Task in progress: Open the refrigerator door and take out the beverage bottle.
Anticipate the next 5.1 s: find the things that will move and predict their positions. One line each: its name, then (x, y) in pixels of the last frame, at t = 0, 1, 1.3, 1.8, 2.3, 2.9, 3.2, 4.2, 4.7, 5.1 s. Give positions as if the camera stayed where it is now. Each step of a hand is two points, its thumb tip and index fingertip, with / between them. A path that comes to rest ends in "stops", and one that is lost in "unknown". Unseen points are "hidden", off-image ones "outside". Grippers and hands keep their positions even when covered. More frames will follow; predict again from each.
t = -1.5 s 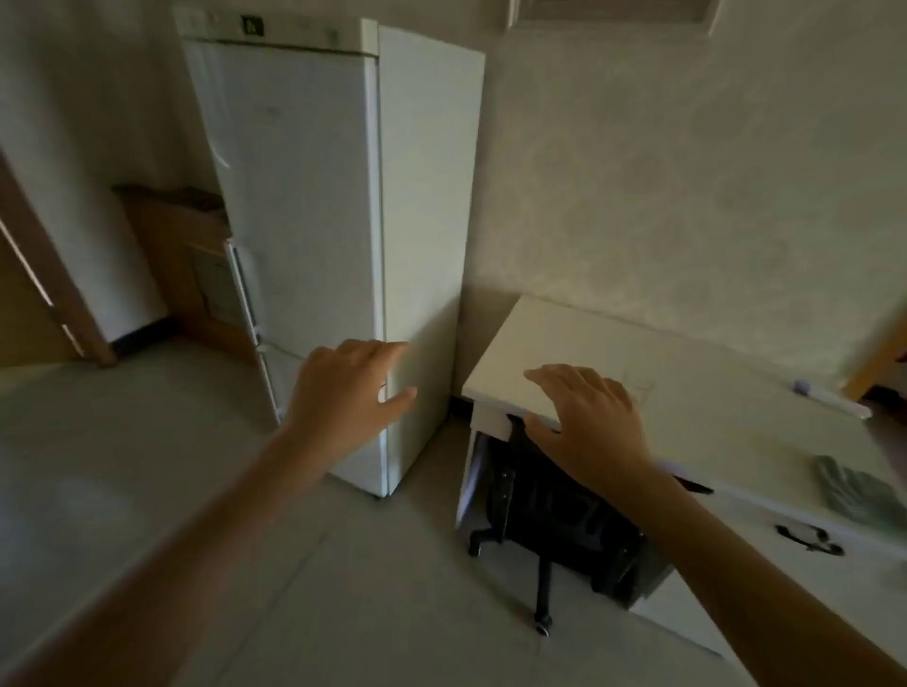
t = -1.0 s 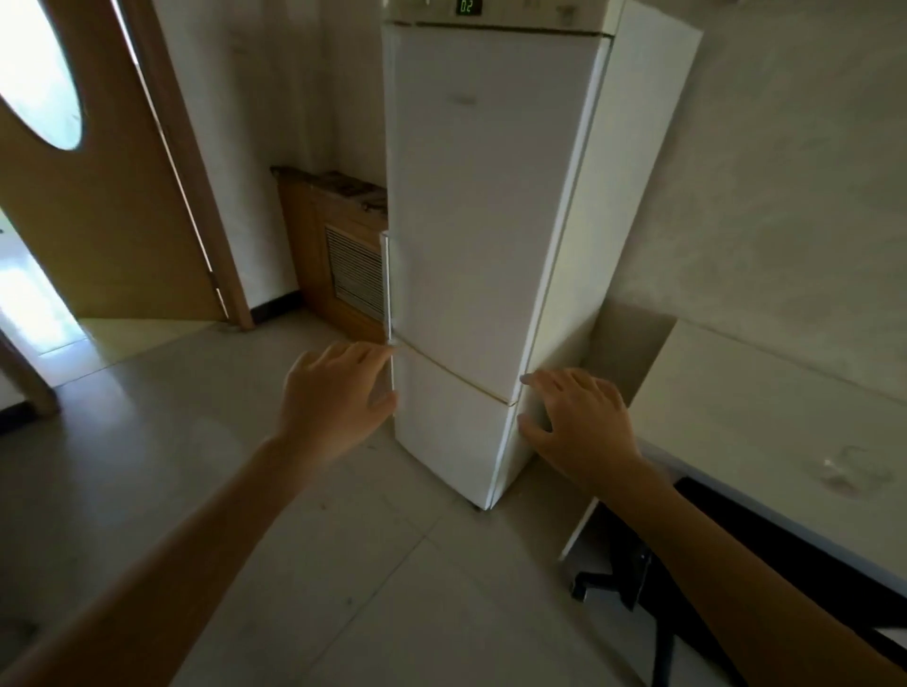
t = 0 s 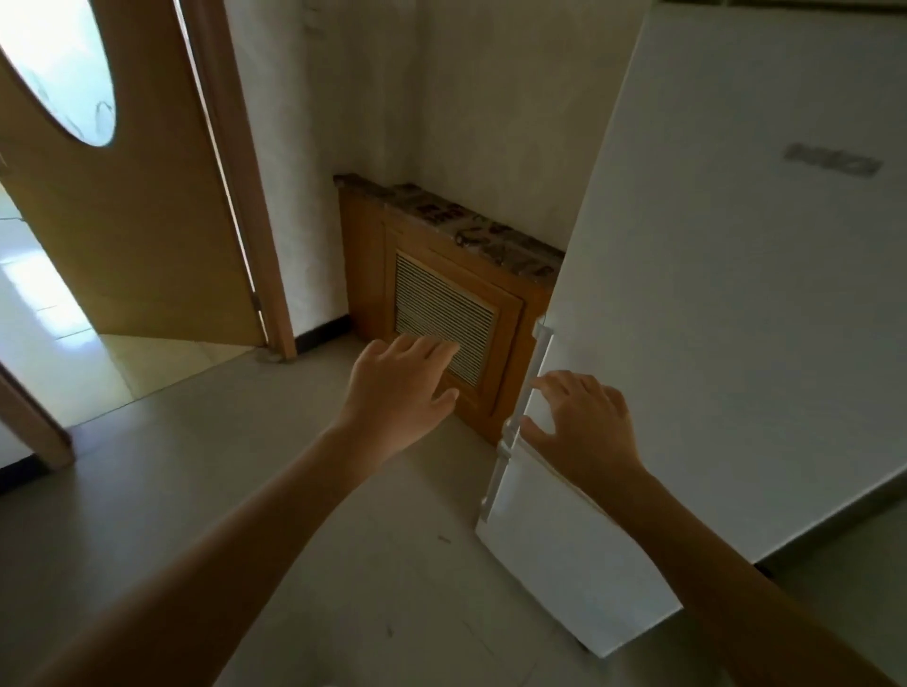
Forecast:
white upper refrigerator door: (723, 283) (782, 288) (804, 316) (808, 318) (785, 370) (789, 500) (854, 600) outside outside (703, 557)
clear bottle of dark red drink: hidden hidden hidden hidden hidden hidden (544, 279) (756, 485) (663, 366) (542, 396)
white bottle cap: hidden hidden hidden hidden hidden hidden hidden (866, 445) (750, 293) (625, 332)
left hand: (460, 383)/(456, 335) (588, 221)/(600, 141) (610, 202)/(611, 135) (601, 207)/(609, 145) (555, 230)/(576, 171) (556, 268)/(589, 212) (623, 257)/(668, 172) (721, 513)/(803, 437) (627, 394)/(716, 315) (490, 422)/(598, 340)
right hand: (520, 414)/(534, 382) (538, 323)/(539, 327) (545, 335)/(542, 330) (541, 327)/(542, 329) (503, 347)/(520, 353) (512, 330)/(564, 289) (537, 404)/(597, 354) (709, 666)/outside (634, 575)/(809, 594) (600, 556)/(755, 554)

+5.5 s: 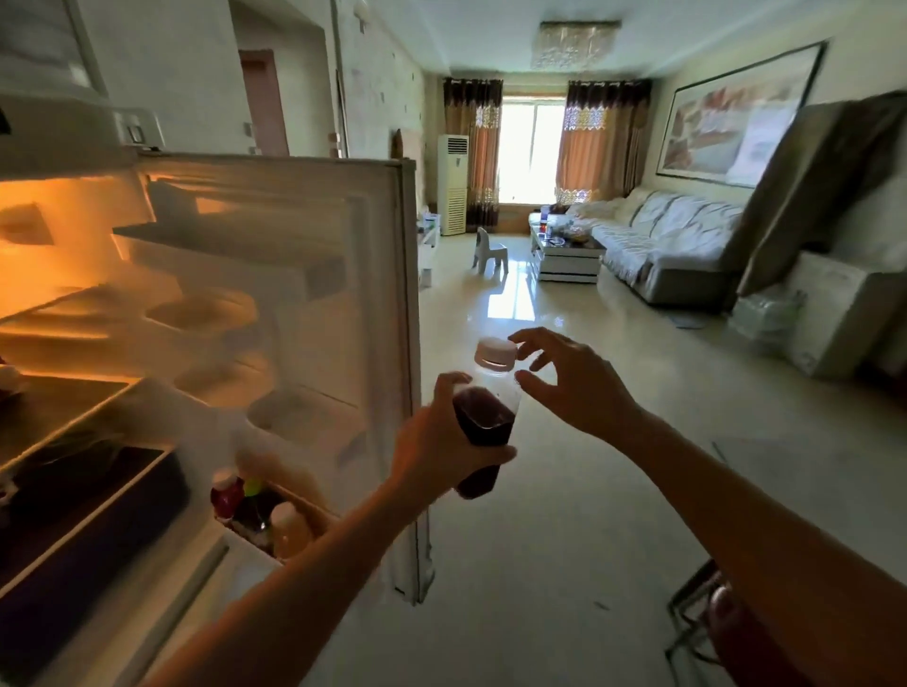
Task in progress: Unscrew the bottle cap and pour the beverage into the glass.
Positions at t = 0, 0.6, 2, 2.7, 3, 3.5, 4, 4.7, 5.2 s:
clear bottle of dark red drink: (483, 425) (588, 388) (408, 304) (336, 306) (323, 304) (318, 306) (317, 302) (317, 316) (318, 327)
white bottle cap: (496, 351) (601, 338) (418, 266) (337, 268) (321, 267) (316, 266) (311, 264) (314, 276) (326, 314)
left hand: (519, 453)/(475, 378) (620, 402)/(581, 353) (431, 298)/(403, 284) (354, 290)/(331, 280) (341, 286)/(318, 278) (335, 287)/(311, 281) (336, 283)/(312, 277) (334, 298)/(309, 291) (334, 307)/(309, 304)
right hand: (515, 375)/(510, 339) (620, 352)/(604, 322) (422, 267)/(406, 264) (335, 266)/(333, 269) (320, 266)/(317, 268) (311, 269)/(307, 273) (311, 264)/(307, 266) (316, 275)/(304, 278) (329, 318)/(321, 315)

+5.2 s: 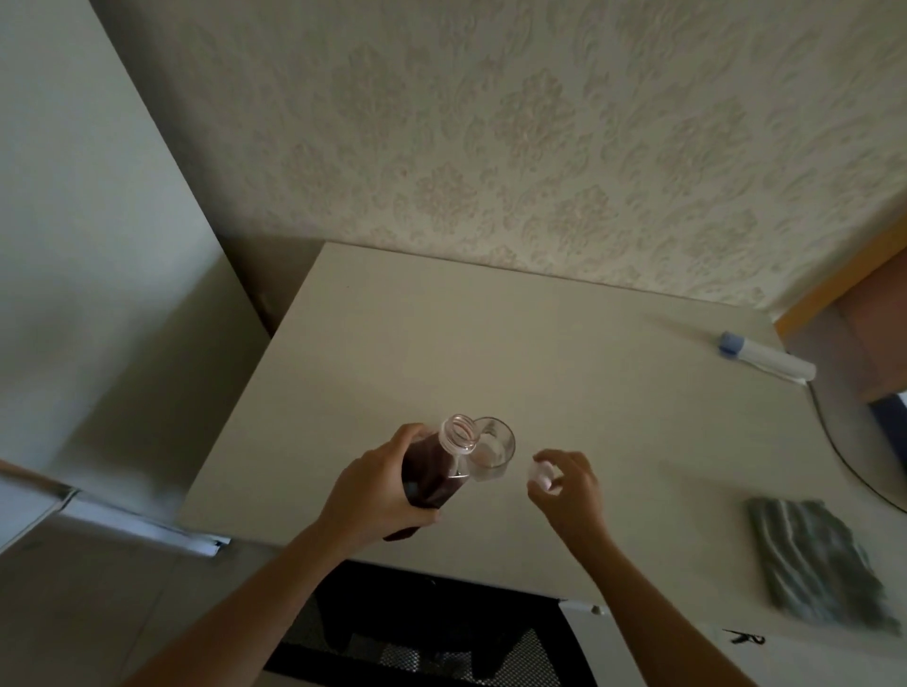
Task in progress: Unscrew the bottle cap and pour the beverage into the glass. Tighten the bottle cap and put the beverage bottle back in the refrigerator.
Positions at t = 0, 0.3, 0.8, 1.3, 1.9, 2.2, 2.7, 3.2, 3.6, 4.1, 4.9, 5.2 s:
clear bottle of dark red drink: (431, 475) (430, 471) (421, 465) (408, 453) (422, 438) (417, 432) (416, 426) (425, 425) (432, 433) (411, 433) (397, 461) (396, 453)
white bottle cap: (543, 476) (543, 500) hidden hidden hidden hidden hidden hidden hidden hidden hidden hidden
small clear drinking glass: (489, 448) (489, 448) (489, 448) (486, 438) (522, 437) (531, 458) (526, 463) (528, 463) (529, 469) (541, 467) (501, 478) (499, 475)
left hand: (443, 518)/(432, 433) (444, 517)/(429, 433) (437, 511)/(418, 427) (424, 502)/(401, 416) (404, 502)/(412, 387) (374, 482)/(393, 376) (363, 465)/(404, 371) (370, 457)/(417, 362) (379, 470)/(424, 371) (437, 498)/(415, 388) (424, 500)/(392, 432) (421, 494)/(391, 425)
right hand: (532, 489)/(533, 463) (531, 508)/(536, 487) (485, 479)/(521, 429) (469, 469)/(498, 422) (491, 492)/(543, 407) (495, 513)/(556, 422) (494, 525)/(554, 428) (495, 519)/(554, 426) (495, 521)/(555, 435) (513, 520)/(565, 444) (479, 505)/(519, 464) (473, 501)/(517, 463)

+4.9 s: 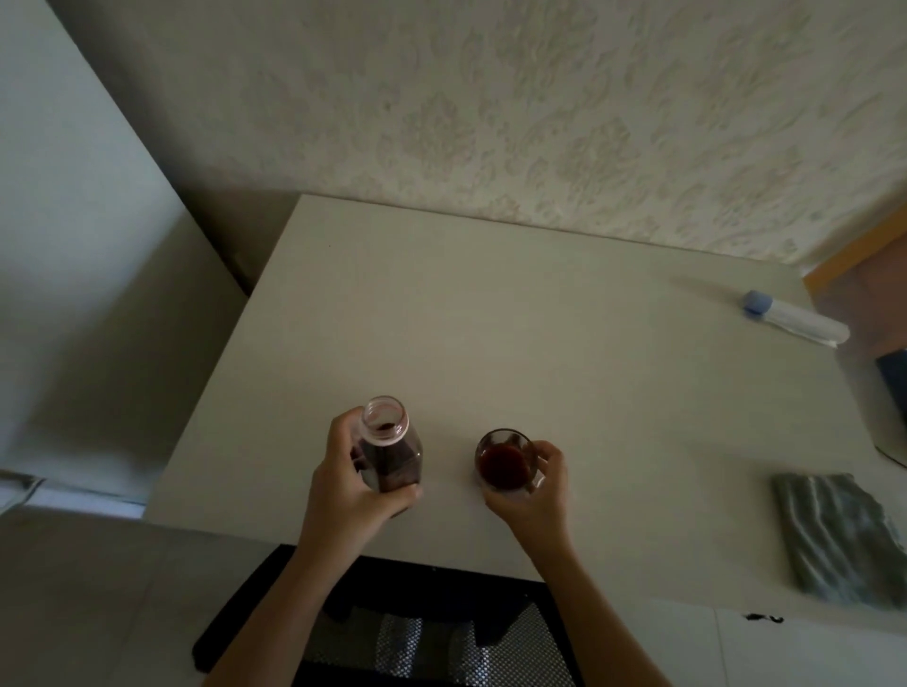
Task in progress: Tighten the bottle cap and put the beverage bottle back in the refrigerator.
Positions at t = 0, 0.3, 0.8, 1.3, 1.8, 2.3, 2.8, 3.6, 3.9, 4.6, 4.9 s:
clear bottle of dark red drink: (388, 453) (386, 444) (401, 450) (410, 449) (419, 465) (435, 542) (439, 600) (376, 656) outside (313, 587) (280, 531)
white bottle cap: hidden hidden (551, 492) (552, 495) (571, 483) (602, 536) (501, 605) (450, 632) (413, 621) (345, 535) (270, 506)
left hand: (421, 496)/(381, 422) (417, 489)/(379, 413) (432, 496)/(398, 417) (440, 493)/(408, 416) (455, 522)/(417, 428) (485, 641)/(439, 473) outside/(454, 504) outside/(416, 547) outside/(411, 568) (397, 683)/(330, 486) (349, 613)/(252, 435)
right hand: (483, 493)/(526, 447) (476, 489)/(524, 446) (539, 511)/(570, 464) (542, 500)/(547, 476) (553, 501)/(580, 465) (557, 585)/(617, 537) (486, 654)/(477, 535) (460, 664)/(410, 490) (354, 595)/(375, 537) (292, 517)/(302, 436) (190, 508)/(280, 405)

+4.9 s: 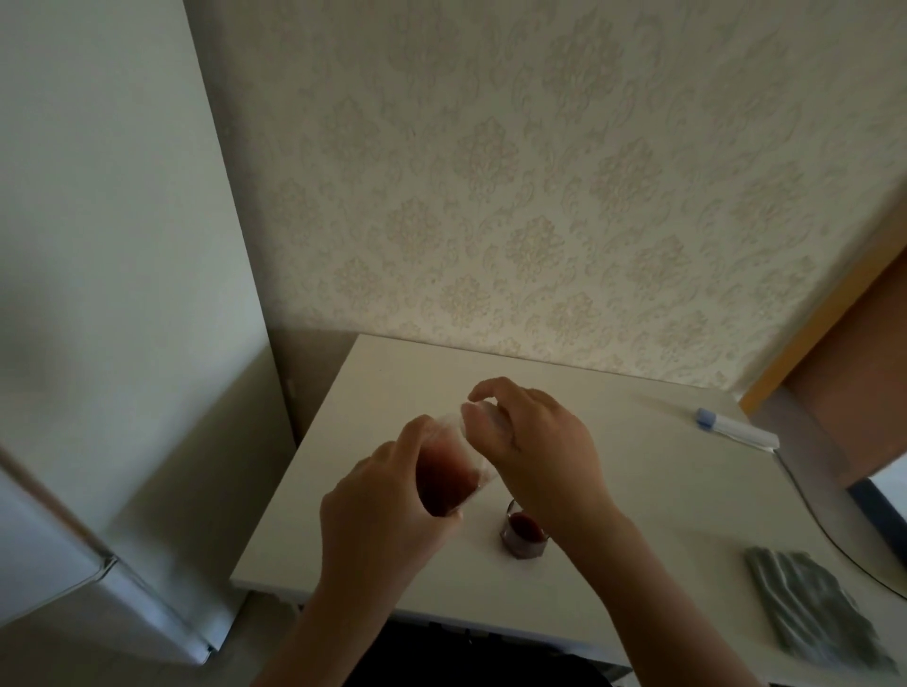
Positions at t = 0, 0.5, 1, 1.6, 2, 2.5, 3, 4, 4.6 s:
white upper refrigerator door: (35, 550) (35, 550) (35, 550) (35, 550) (35, 550) (35, 550) (35, 550) (35, 550) outside
clear bottle of dark red drink: (448, 470) (300, 580) hidden hidden hidden hidden hidden outside outside
white bottle cap: (479, 421) (304, 487) hidden hidden hidden hidden hidden outside outside
left hand: (481, 515)/(437, 423) (376, 628)/(287, 511) unknown
right hand: (470, 406)/(468, 396) (449, 559)/(434, 511) outside unknown

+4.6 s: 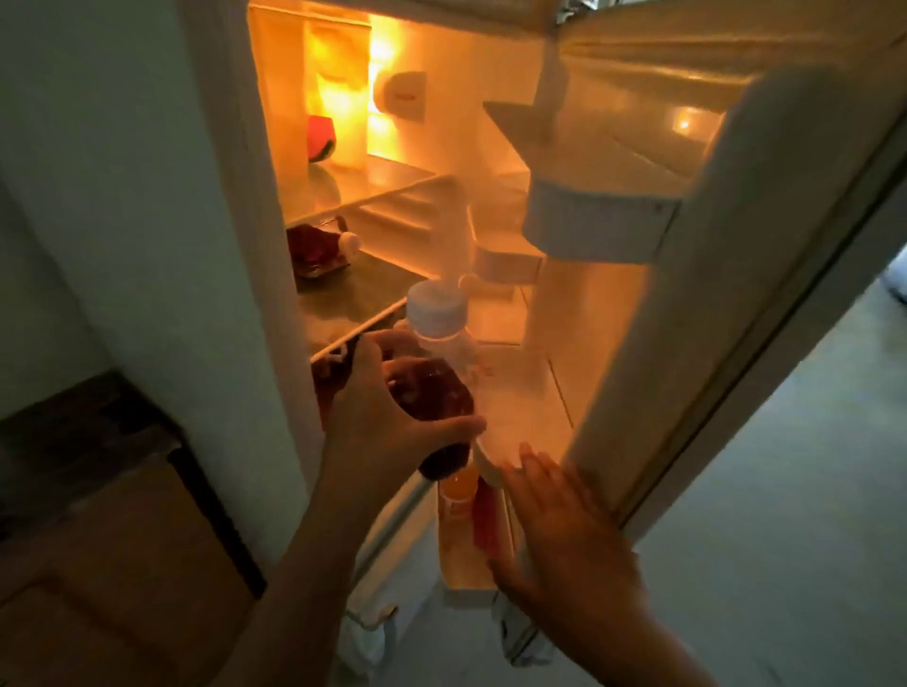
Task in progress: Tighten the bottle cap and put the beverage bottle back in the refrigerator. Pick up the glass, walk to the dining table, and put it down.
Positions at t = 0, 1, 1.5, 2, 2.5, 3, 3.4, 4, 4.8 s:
white upper refrigerator door: (652, 312) (670, 331) (654, 325) (612, 328) (543, 318) (463, 277) (447, 255) (408, 268) (408, 268)
clear bottle of dark red drink: (432, 392) (513, 323) (533, 332) (725, 443) (725, 443) hidden hidden hidden hidden
white bottle cap: (437, 306) (531, 262) (551, 270) (770, 364) (770, 364) hidden hidden hidden hidden
left hand: (493, 429)/(418, 341) (585, 407)/(557, 329) (591, 400)/(549, 315) (722, 472)/(658, 390) (680, 497)/(574, 390) (450, 430)/(391, 401) (333, 384)/(298, 382) (426, 418)/(408, 423) (760, 430)/(720, 394)
right hand: (484, 557)/(497, 474) (511, 498)/(535, 430) (518, 482)/(537, 439) (692, 534)/(697, 520) (632, 574)/(632, 513) (438, 549)/(429, 523) (364, 501)/(363, 504) (430, 475)/(423, 466) (865, 464)/(849, 455)

